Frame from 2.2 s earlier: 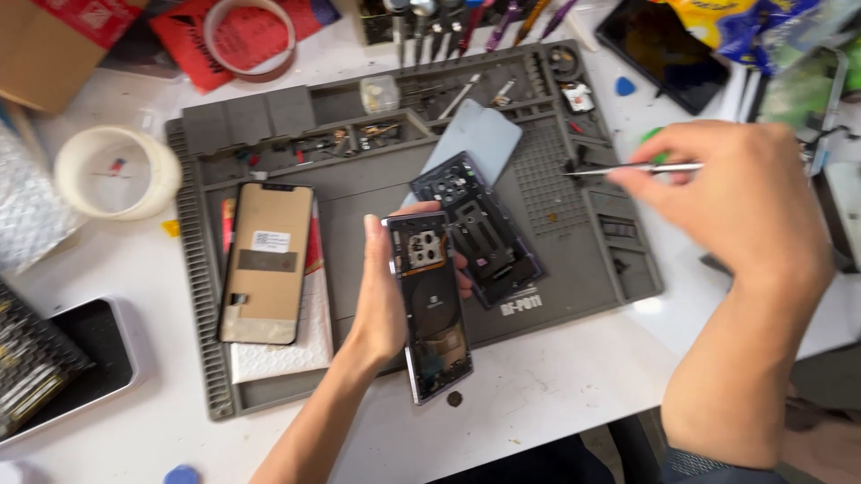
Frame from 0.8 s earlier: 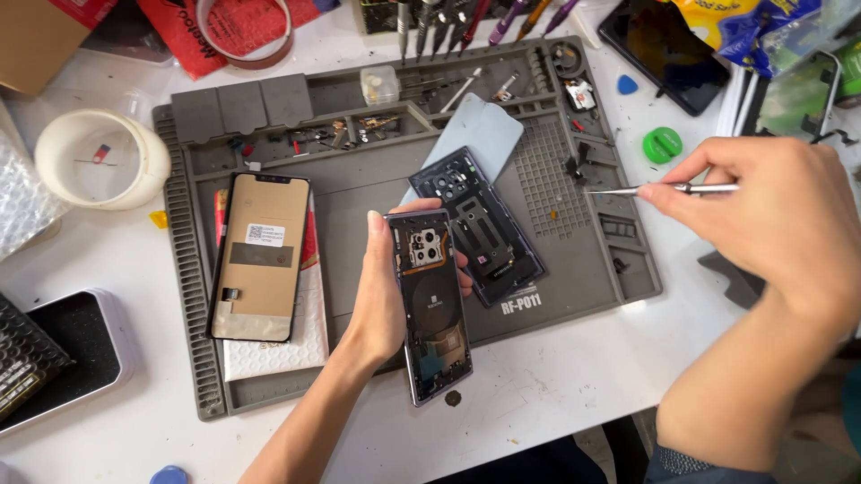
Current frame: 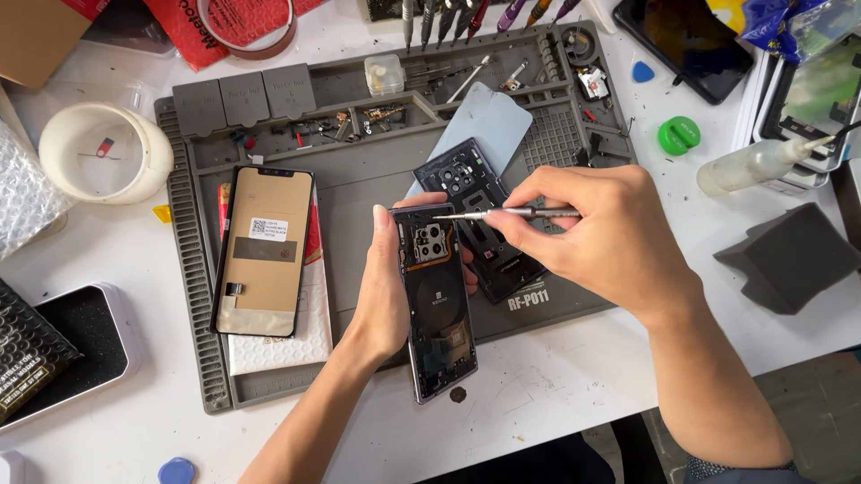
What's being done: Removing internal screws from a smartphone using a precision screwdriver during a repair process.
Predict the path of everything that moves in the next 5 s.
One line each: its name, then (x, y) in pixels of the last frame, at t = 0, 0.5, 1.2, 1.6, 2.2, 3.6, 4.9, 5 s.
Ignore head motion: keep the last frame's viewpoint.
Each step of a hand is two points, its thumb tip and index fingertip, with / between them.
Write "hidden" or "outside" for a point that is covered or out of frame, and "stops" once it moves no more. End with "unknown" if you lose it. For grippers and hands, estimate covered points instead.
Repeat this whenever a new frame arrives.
silver precision screwdriver: (522, 212) (523, 206) (528, 215) (523, 213) (529, 217) (562, 201) (462, 206) (448, 209)
left hand: (379, 210)/(448, 204) (384, 209)/(451, 209) (392, 210)/(455, 212) (388, 210)/(455, 210) (380, 210)/(453, 208) (373, 203)/(469, 223) (364, 212)/(470, 263) (361, 213)/(467, 264)
right hand: (492, 214)/(518, 215) (482, 223)/(517, 186) (500, 237)/(523, 191) (482, 232)/(518, 196) (507, 221)/(528, 210) (531, 204)/(556, 193) (467, 172)/(528, 201) (453, 185)/(521, 201)

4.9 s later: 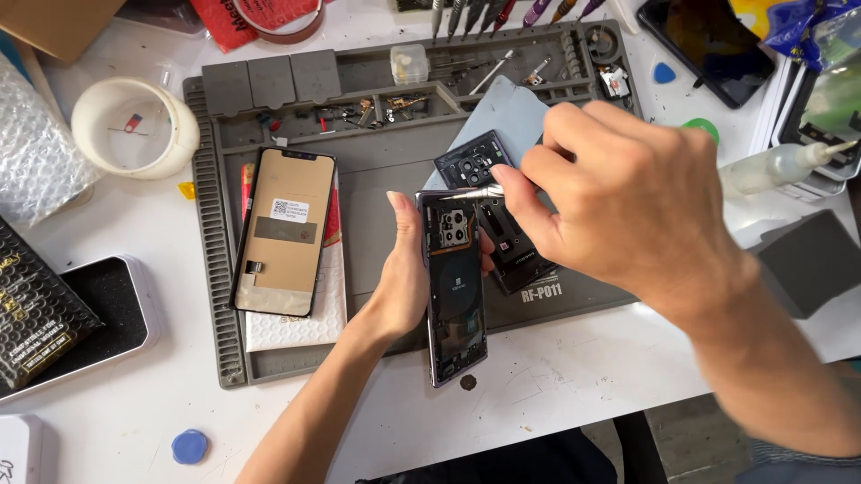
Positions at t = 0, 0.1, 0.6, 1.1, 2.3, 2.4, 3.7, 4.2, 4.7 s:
smartphone with exposed internals: (453, 286) (453, 287) (445, 278) (438, 275) (444, 280) stops
silver precision screwdriver: (492, 191) (479, 193) (495, 179) (493, 179) (480, 177) (475, 181) (528, 174) (503, 194) (498, 193)
left hand: (393, 193)/(492, 251) (391, 194)/(490, 252) (373, 187)/(483, 237) (379, 178)/(480, 234) (386, 187)/(451, 212) (383, 186)/(463, 220) (389, 185)/(486, 232) (387, 184)/(484, 230) (392, 186)/(469, 202)
right hand: (500, 158)/(559, 189) (485, 169)/(554, 188) (509, 173)/(504, 158) (484, 189)/(513, 162) (461, 184)/(504, 177) (476, 165)/(509, 173) (509, 181)/(528, 170) (477, 199)/(515, 190) (471, 203)/(526, 186)

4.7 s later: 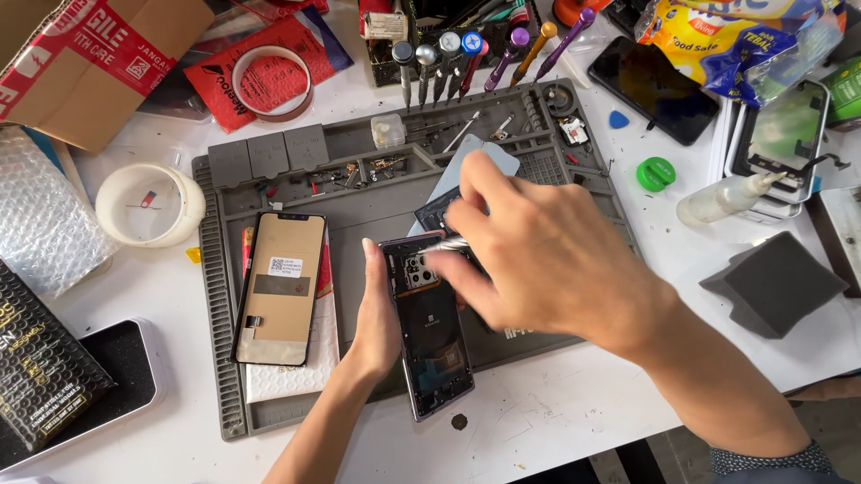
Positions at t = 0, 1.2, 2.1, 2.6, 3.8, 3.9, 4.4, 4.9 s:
silver precision screwdriver: (456, 243) (462, 241) (524, 221) (512, 232) (505, 225) (503, 231) (488, 235) (489, 233)
left hand: (367, 242)/(444, 249) (368, 240)/(458, 267) (358, 238)/(447, 231) (360, 236)/(450, 229) (368, 237)/(453, 233) (369, 236)/(454, 233) (368, 235)/(458, 239) (370, 234)/(461, 242)
right hand: (432, 255)/(481, 235) (448, 253)/(487, 230) (509, 236)/(524, 217) (498, 247)/(517, 226) (487, 237)/(510, 226) (479, 244)/(507, 232) (468, 244)/(498, 234) (468, 240)/(496, 229)

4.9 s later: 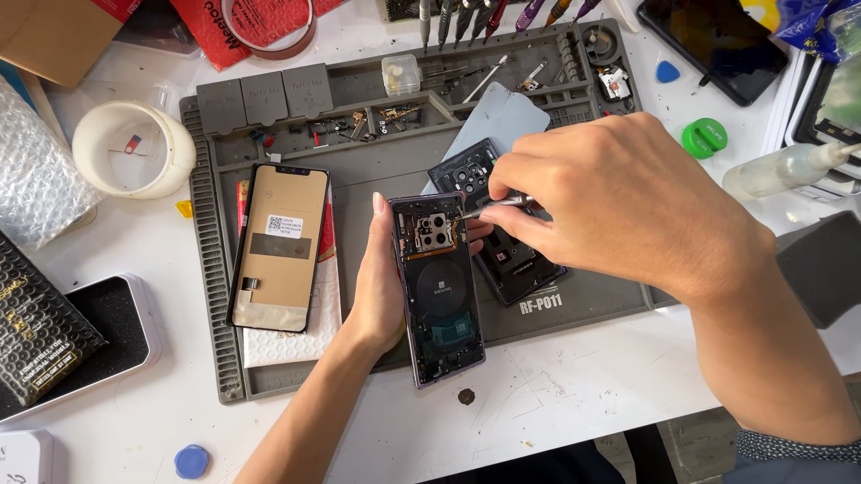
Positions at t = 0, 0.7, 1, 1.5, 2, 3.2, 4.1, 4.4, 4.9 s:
silver precision screwdriver: (515, 202) (511, 200) (503, 199) (475, 216) (506, 208) hidden (520, 131) (480, 210) (457, 217)
left hand: (379, 197)/(480, 209) (379, 197)/(481, 213) (379, 197)/(477, 209) (378, 199)/(475, 215) (381, 198)/(470, 218) (382, 201)/(460, 217) (380, 195)/(478, 217) (386, 173)/(461, 208) (380, 181)/(433, 201)
right hand: (490, 209)/(524, 197) (486, 208)/(522, 197) (468, 211)/(516, 200) (493, 209)/(521, 198) (477, 228)/(518, 198) (481, 217)/(520, 221) (508, 170)/(499, 163) (465, 230)/(465, 227) (457, 226)/(461, 219)

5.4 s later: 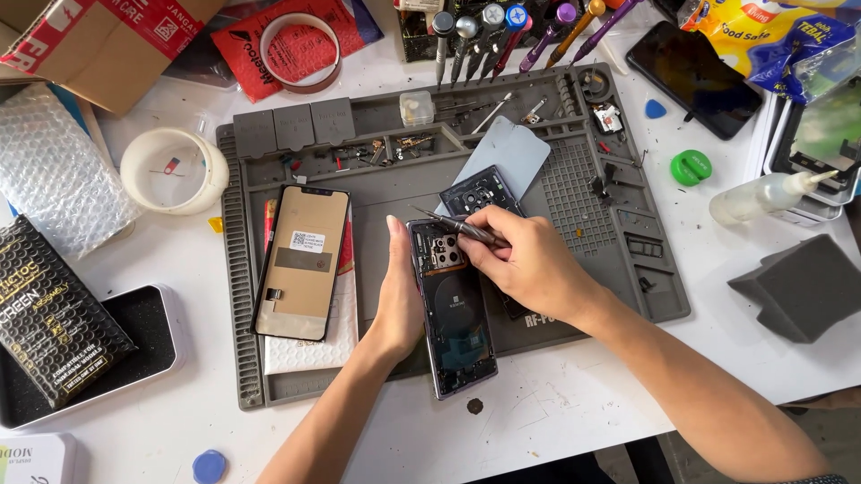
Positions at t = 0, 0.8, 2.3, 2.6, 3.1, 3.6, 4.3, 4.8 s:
silver precision screwdriver: (471, 231) (463, 230) (518, 205) (511, 209) (513, 211) (611, 124) (545, 221) (524, 197)
left hand: (398, 207)/(424, 212) (402, 206)/(447, 197) (390, 210)/(485, 227) (388, 211)/(485, 229) (388, 214)/(484, 230) (390, 216)/(483, 228) (389, 214)/(487, 238) (388, 214)/(483, 231)
right hand: (463, 242)/(462, 243) (461, 240)/(468, 238) (520, 217)/(518, 231) (511, 217)/(517, 235) (527, 197)/(521, 205) (635, 154)/(608, 101) (518, 234)/(604, 159) (518, 201)/(577, 155)

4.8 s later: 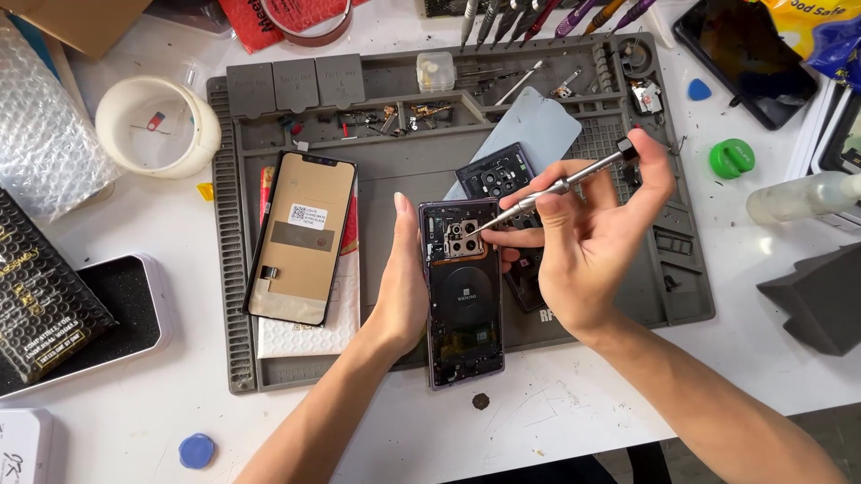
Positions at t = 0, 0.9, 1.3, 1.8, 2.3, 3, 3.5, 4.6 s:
silver precision screwdriver: (558, 187) (522, 255) (530, 233) (596, 204) (550, 217) (570, 207) (557, 217) (567, 221)
left hand: (400, 194)/(503, 219) (404, 197)/(477, 190) (404, 198)/(486, 197) (405, 195)/(508, 222) (405, 197)/(502, 209) (410, 196)/(501, 210) (413, 195)/(505, 217) (409, 193)/(505, 223)
right hand: (551, 190)/(625, 142) (501, 269)/(560, 273) (487, 253)/(589, 222) (561, 197)/(674, 173) (522, 227)/(565, 194) (523, 228)/(625, 177) (527, 238)/(590, 194) (536, 234)/(619, 199)

